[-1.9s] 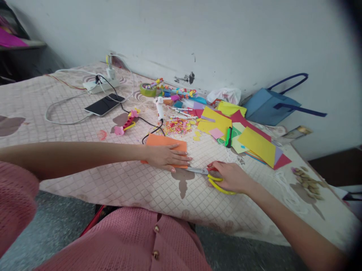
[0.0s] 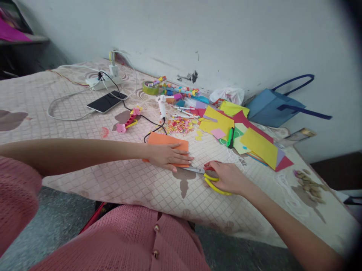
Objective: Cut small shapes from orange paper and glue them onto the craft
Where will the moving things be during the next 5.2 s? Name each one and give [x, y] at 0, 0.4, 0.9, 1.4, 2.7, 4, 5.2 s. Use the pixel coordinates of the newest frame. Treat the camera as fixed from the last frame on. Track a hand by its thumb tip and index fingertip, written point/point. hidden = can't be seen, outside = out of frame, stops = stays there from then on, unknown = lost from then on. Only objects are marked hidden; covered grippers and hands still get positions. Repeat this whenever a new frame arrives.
scissors with red and yellow handles: [206, 173] [204, 174] [205, 174] [202, 174] [197, 173] [191, 172] [185, 172]
left hand: [178, 172]/[193, 168] [177, 173]/[193, 167] [173, 160]/[187, 158] [168, 162]/[180, 164] stops
right hand: [206, 180]/[208, 170] [205, 182]/[208, 171] [207, 181]/[209, 171] [202, 181]/[206, 170] [198, 181]/[202, 170] [192, 180]/[196, 170] [183, 181]/[191, 170]

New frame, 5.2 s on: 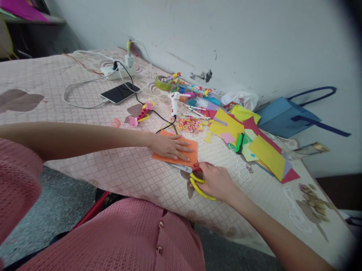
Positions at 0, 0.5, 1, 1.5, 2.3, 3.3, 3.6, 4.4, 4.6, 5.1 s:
scissors with red and yellow handles: [193, 172] [192, 172] [190, 172] [189, 172] [186, 173] [183, 171] [183, 171] [181, 170] [178, 177] [214, 151]
left hand: [178, 161]/[188, 163] [178, 160]/[188, 163] [178, 160]/[190, 162] [178, 160]/[189, 163] [176, 155]/[189, 157] [166, 158]/[176, 160] [166, 157]/[176, 161] [166, 157]/[175, 160] [166, 158]/[177, 160] [180, 155]/[181, 152]
right hand: [191, 181]/[199, 171] [189, 181]/[198, 170] [188, 182]/[196, 170] [187, 179]/[195, 170] [184, 179]/[193, 172] [180, 179]/[189, 169] [180, 179]/[189, 170] [178, 179]/[188, 170] [178, 184]/[185, 174] [207, 156]/[213, 156]

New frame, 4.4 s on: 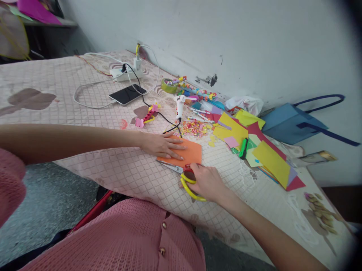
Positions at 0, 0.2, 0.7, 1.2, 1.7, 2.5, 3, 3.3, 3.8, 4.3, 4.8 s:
scissors with red and yellow handles: [184, 173] [181, 180] [218, 155] [202, 142] [245, 133] [227, 146] stops
orange paper sheet: [180, 153] [180, 153] [183, 151] [181, 148] [219, 138] stops
orange paper strip: hidden hidden hidden [186, 164] [201, 149] [194, 146] [200, 148] [206, 142] [200, 145] [196, 147] [193, 148]
left hand: [170, 159]/[179, 163] [170, 160]/[181, 162] [184, 158]/[185, 154] [182, 165]/[181, 160] [202, 153]/[194, 152] [202, 147]/[194, 149] [194, 140]/[198, 136] [198, 148]/[199, 152] [201, 145]/[199, 147] [199, 146]/[193, 142] [196, 145]/[192, 148]
right hand: [182, 181]/[192, 173] [181, 186]/[188, 177] [211, 160]/[216, 160] [201, 146]/[203, 143] [243, 140]/[246, 137] [205, 139]/[204, 146] [206, 139]/[205, 142] [206, 140]/[203, 146] [199, 147]/[198, 155] [201, 144]/[201, 150] [199, 145]/[199, 150]

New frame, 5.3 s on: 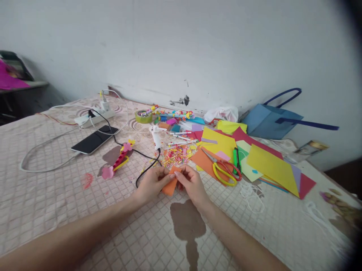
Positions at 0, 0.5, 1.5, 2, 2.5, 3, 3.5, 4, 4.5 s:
orange paper strip: [172, 181] [174, 187] [172, 189] [173, 189] [173, 190] [175, 190] [177, 184] [181, 179] [182, 176]
left hand: [176, 176]/[173, 181] [179, 179]/[173, 186] [178, 179]/[173, 184] [178, 179]/[173, 185] [178, 180]/[173, 185] [180, 183]/[176, 189] [182, 187]/[180, 194] [182, 187]/[181, 189] [180, 181]/[183, 187]
right hand: [176, 172]/[178, 178] [180, 176]/[181, 183] [181, 177]/[181, 182] [187, 171]/[183, 180] [183, 174]/[183, 183] [181, 177]/[181, 183] [184, 174]/[185, 180] [190, 169]/[191, 175] [192, 167]/[192, 174]

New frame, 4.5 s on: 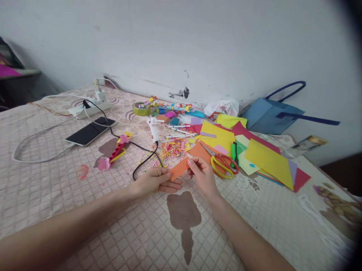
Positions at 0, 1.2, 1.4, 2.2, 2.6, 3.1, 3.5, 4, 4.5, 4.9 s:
scissors with red and yellow handles: [216, 159] [216, 159] [216, 159] [215, 158] [217, 152] [193, 163] [197, 163] [190, 166] [185, 175] [171, 188]
orange paper strip: [179, 169] [173, 174] [174, 174] [169, 170] [169, 170] [169, 165] [169, 166] [170, 167] [159, 150] [152, 143]
left hand: [177, 174]/[180, 180] [174, 170]/[165, 180] [175, 171]/[166, 179] [172, 166]/[165, 173] [171, 166]/[165, 169] [171, 166]/[164, 168] [172, 168]/[169, 168] [172, 167]/[170, 168] [156, 152]/[157, 151] [152, 146]/[150, 146]
right hand: [189, 160]/[189, 166] [182, 165]/[183, 173] [181, 167]/[184, 173] [218, 163]/[225, 161] [218, 157]/[223, 157] [179, 176]/[183, 171] [181, 173]/[186, 168] [175, 179]/[181, 173] [193, 172]/[176, 181] [184, 182]/[160, 204]

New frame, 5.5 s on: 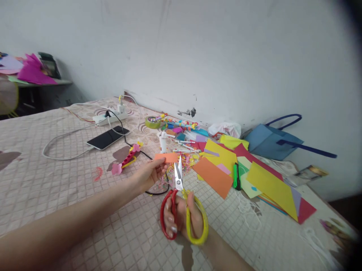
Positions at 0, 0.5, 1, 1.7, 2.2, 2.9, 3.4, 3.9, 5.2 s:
scissors with red and yellow handles: [181, 194] [184, 193] [185, 193] [185, 192] [185, 191] [205, 178] [199, 181] stops
orange paper strip: [167, 158] [170, 160] [170, 159] [170, 159] [169, 159] [178, 177] [177, 183] [179, 184] [182, 191]
left hand: [165, 161]/[165, 161] [169, 165]/[169, 166] [169, 164]/[169, 163] [171, 164]/[170, 164] [170, 165]/[169, 164] [178, 180]/[176, 182] [179, 180]/[173, 183] [177, 177]/[174, 183] [182, 191]/[177, 192]
right hand: [192, 190]/[171, 208] [194, 190]/[176, 206] [194, 192]/[178, 208] [195, 191]/[179, 207] [194, 191]/[179, 207] [192, 182]/[194, 188] [183, 189]/[189, 188] [186, 185]/[191, 186] [185, 189]/[190, 188]

